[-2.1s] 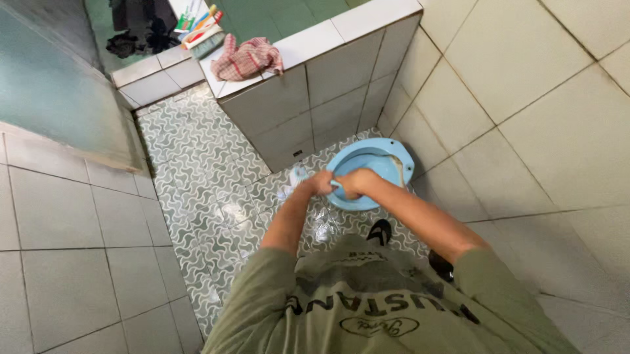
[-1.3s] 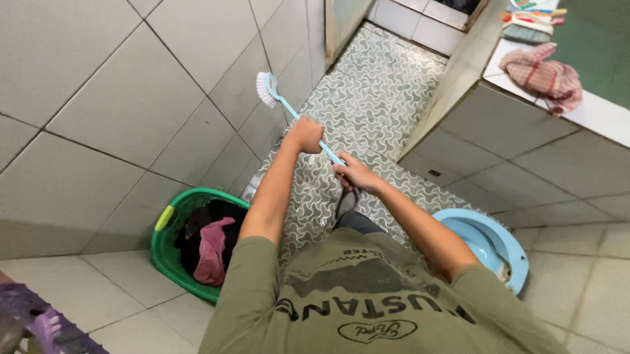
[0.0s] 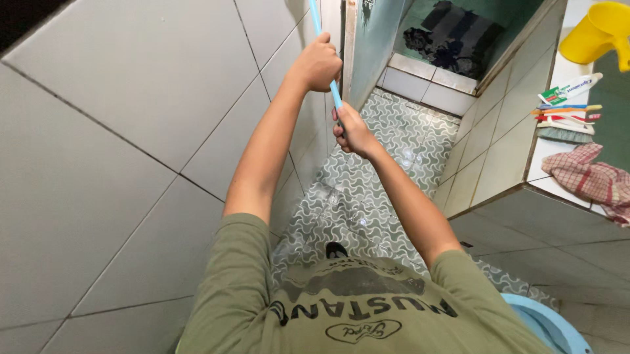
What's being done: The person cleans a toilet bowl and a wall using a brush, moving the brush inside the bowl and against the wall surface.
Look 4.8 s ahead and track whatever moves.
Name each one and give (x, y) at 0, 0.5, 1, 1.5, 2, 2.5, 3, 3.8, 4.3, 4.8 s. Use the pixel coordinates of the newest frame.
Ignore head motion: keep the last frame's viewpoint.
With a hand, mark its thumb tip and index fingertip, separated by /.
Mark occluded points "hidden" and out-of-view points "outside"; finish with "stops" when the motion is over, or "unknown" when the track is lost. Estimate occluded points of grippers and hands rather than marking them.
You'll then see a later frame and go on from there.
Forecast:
light blue long-handled toilet brush: (321, 41) (315, 29) (322, 77) (327, 98) (328, 126) (317, 152) (334, 109) (329, 130) (333, 119) (330, 135)
left hand: (331, 76)/(323, 76) (312, 67)/(312, 68) (330, 120)/(328, 118) (342, 141)/(339, 139) (359, 144)/(345, 148) (344, 173)/(328, 178) (350, 146)/(347, 141) (336, 165)/(343, 162) (344, 159)/(345, 159) (341, 169)/(344, 167)
right hand: (340, 106)/(337, 119) (327, 98)/(325, 112) (346, 143)/(343, 156) (362, 162)/(359, 177) (378, 183)/(371, 180) (347, 231)/(346, 212) (348, 182)/(350, 163) (342, 178)/(343, 164) (345, 186)/(348, 166) (341, 190)/(349, 172)

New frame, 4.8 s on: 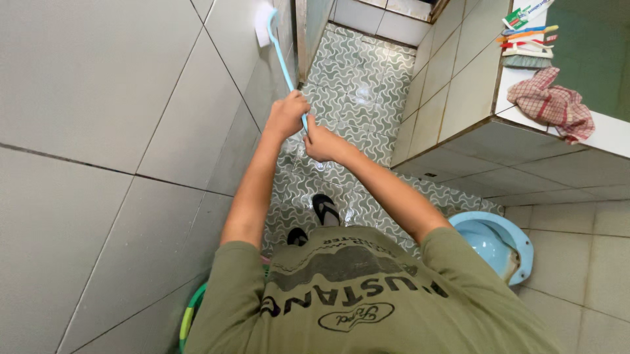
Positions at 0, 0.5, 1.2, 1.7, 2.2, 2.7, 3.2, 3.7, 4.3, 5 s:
light blue long-handled toilet brush: (287, 79) (288, 63) (289, 112) (283, 55) (286, 105) (278, 52) (288, 126) (281, 70) (285, 115) (292, 124)
left hand: (303, 114)/(306, 113) (307, 101)/(307, 98) (301, 137)/(305, 134) (303, 96)/(302, 96) (298, 134)/(303, 131) (300, 98)/(301, 95) (300, 157)/(307, 156) (303, 115)/(302, 112) (298, 145)/(301, 143) (302, 150)/(306, 148)
right hand: (306, 136)/(312, 117) (303, 124)/(305, 109) (304, 151)/(309, 139) (302, 127)/(306, 108) (302, 148)/(304, 135) (303, 130)/(305, 106) (306, 176)/(311, 158) (301, 142)/(305, 124) (298, 162)/(303, 146) (305, 165)/(308, 153)

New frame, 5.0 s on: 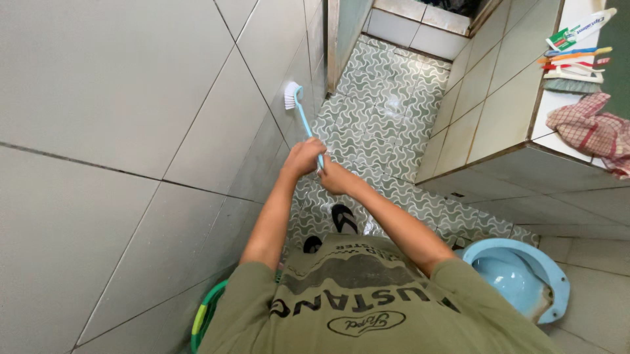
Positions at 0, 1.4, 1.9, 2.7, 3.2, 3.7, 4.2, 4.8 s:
light blue long-handled toilet brush: (308, 130) (308, 97) (302, 63) (305, 101) (301, 130) (304, 113) (311, 160) (309, 196)
left hand: (317, 156)/(322, 154) (327, 128)/(325, 121) (317, 112)/(318, 108) (317, 136)/(317, 131) (314, 159)/(312, 157) (316, 158)/(320, 153) (327, 202)/(332, 202) (340, 237)/(347, 232)
right hand: (320, 171)/(323, 159) (324, 133)/(325, 133) (313, 138)/(323, 107) (312, 155)/(315, 140) (309, 173)/(312, 158) (316, 183)/(322, 158) (336, 229)/(337, 204) (354, 254)/(352, 231)

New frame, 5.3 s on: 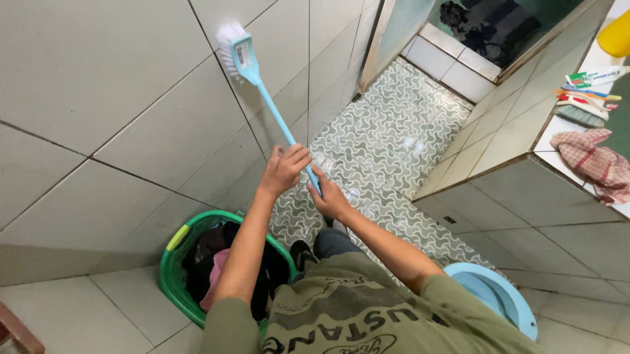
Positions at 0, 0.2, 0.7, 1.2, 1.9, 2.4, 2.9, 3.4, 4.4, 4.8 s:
light blue long-handled toilet brush: (279, 118) (284, 85) (317, 70) (327, 51) (338, 15) (330, 43) (312, 87) (310, 85) (316, 51) (324, 22)
left hand: (300, 166)/(309, 157) (302, 135)/(310, 121) (324, 121)/(330, 114) (333, 99)/(341, 91) (343, 54)/(342, 46) (332, 80)/(331, 74) (312, 117)/(317, 118) (315, 114)/(319, 113) (312, 84)/(317, 82) (318, 62)/(322, 61)
right hand: (308, 185)/(312, 163) (303, 163)/(309, 141) (323, 144)/(329, 128) (341, 119)/(346, 104) (335, 62)/(340, 59) (324, 88)/(327, 78) (314, 124)/(315, 114) (319, 114)/(317, 107) (305, 94)/(315, 76) (311, 75)/(322, 60)

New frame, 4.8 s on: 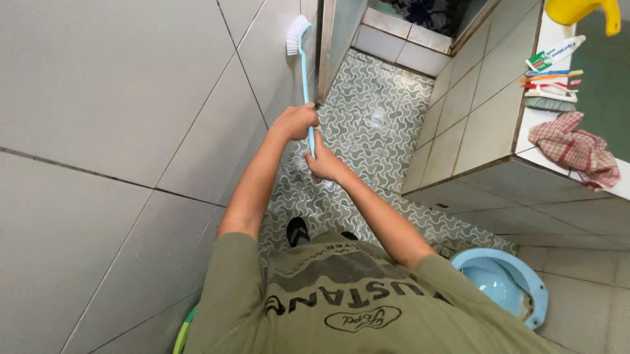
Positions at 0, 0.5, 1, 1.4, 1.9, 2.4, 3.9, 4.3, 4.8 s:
light blue long-handled toilet brush: (306, 93) (307, 82) (307, 91) (301, 110) (306, 117) (308, 122) (302, 132) (305, 140) (305, 134)
left hand: (308, 132)/(311, 129) (316, 130)/(313, 128) (312, 135)/(318, 134) (313, 161)/(323, 153) (313, 160)/(320, 156) (312, 157)/(320, 156) (310, 163)/(318, 160) (319, 169)/(323, 165) (312, 161)/(318, 157)
right hand: (306, 153)/(313, 132) (313, 160)/(318, 132) (311, 166)/(322, 131) (320, 186)/(326, 158) (321, 180)/(323, 152) (325, 182)/(320, 158) (318, 185)/(316, 160) (325, 196)/(322, 166) (329, 199)/(325, 167)

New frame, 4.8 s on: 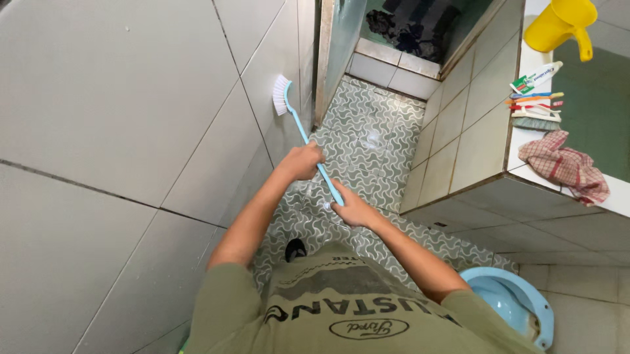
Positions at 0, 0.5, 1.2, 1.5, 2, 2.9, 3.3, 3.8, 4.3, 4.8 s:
light blue long-handled toilet brush: (307, 142) (306, 146) (308, 105) (309, 106) (307, 110) (311, 147) (301, 164) (312, 140) (307, 118) (305, 115)
left hand: (315, 168)/(320, 164) (315, 171)/(318, 168) (315, 135)/(315, 135) (315, 139)/(314, 139) (316, 143)/(315, 141) (316, 162)/(317, 152) (310, 179)/(304, 175) (319, 160)/(321, 153) (308, 151)/(317, 147) (311, 153)/(312, 153)
right hand: (333, 204)/(328, 173) (336, 208)/(330, 177) (322, 179)/(328, 149) (323, 182)/(328, 152) (322, 179)/(320, 158) (317, 183)/(313, 168) (309, 190)/(306, 184) (317, 191)/(318, 163) (318, 186)/(324, 159) (318, 193)/(325, 164)

